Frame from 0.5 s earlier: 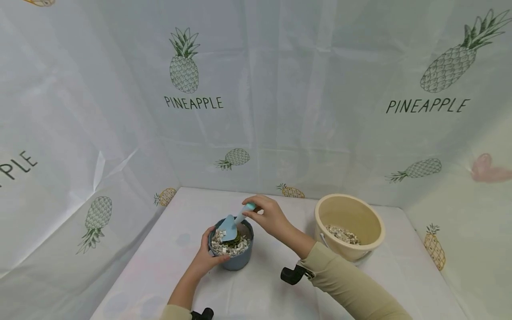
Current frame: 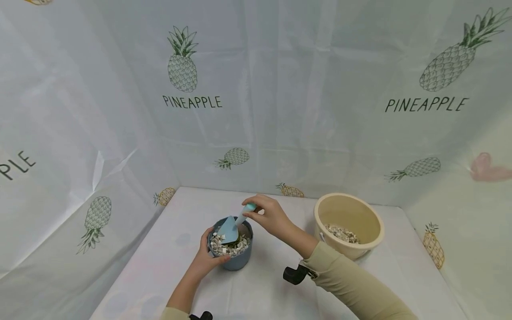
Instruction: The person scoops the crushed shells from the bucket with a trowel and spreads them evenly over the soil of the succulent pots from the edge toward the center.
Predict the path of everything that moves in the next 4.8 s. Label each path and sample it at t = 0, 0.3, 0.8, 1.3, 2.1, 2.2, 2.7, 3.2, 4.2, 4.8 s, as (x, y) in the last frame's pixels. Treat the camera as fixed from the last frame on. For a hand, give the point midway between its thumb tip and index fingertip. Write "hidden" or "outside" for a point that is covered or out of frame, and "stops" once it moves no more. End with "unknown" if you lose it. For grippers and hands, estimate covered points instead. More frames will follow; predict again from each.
light blue trowel: (235, 223) (236, 222) (251, 219) (287, 213) (352, 212) (358, 214) (364, 226) (361, 227) (357, 234) (355, 234)
left hand: (220, 244) (219, 245) (219, 232) (257, 224) (320, 241) (326, 241) (332, 235) stops
right hand: (242, 213) (244, 212) (262, 210) (302, 206) (379, 214) (386, 216) (381, 226) (373, 229) (370, 231) (368, 227)

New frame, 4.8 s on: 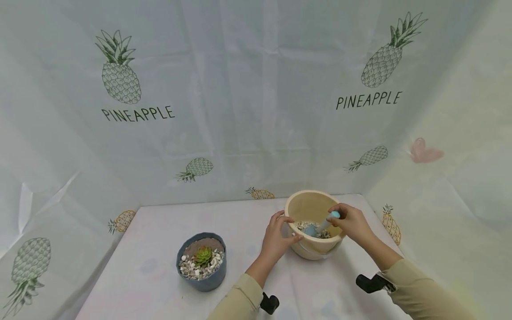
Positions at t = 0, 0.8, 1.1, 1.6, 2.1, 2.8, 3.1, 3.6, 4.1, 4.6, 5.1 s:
light blue trowel: (321, 227) (317, 223) (320, 222) (324, 221) (328, 219) (314, 209) (293, 211) (259, 220) (239, 228) (233, 233) (228, 232)
left hand: (301, 232) (301, 233) (300, 232) (296, 229) (282, 225) (245, 225) (220, 228) (192, 242) (182, 260) (185, 259) (187, 259)
right hand: (332, 218) (337, 214) (343, 213) (352, 214) (358, 211) (344, 201) (322, 201) (286, 206) (263, 213) (255, 217) (250, 215)

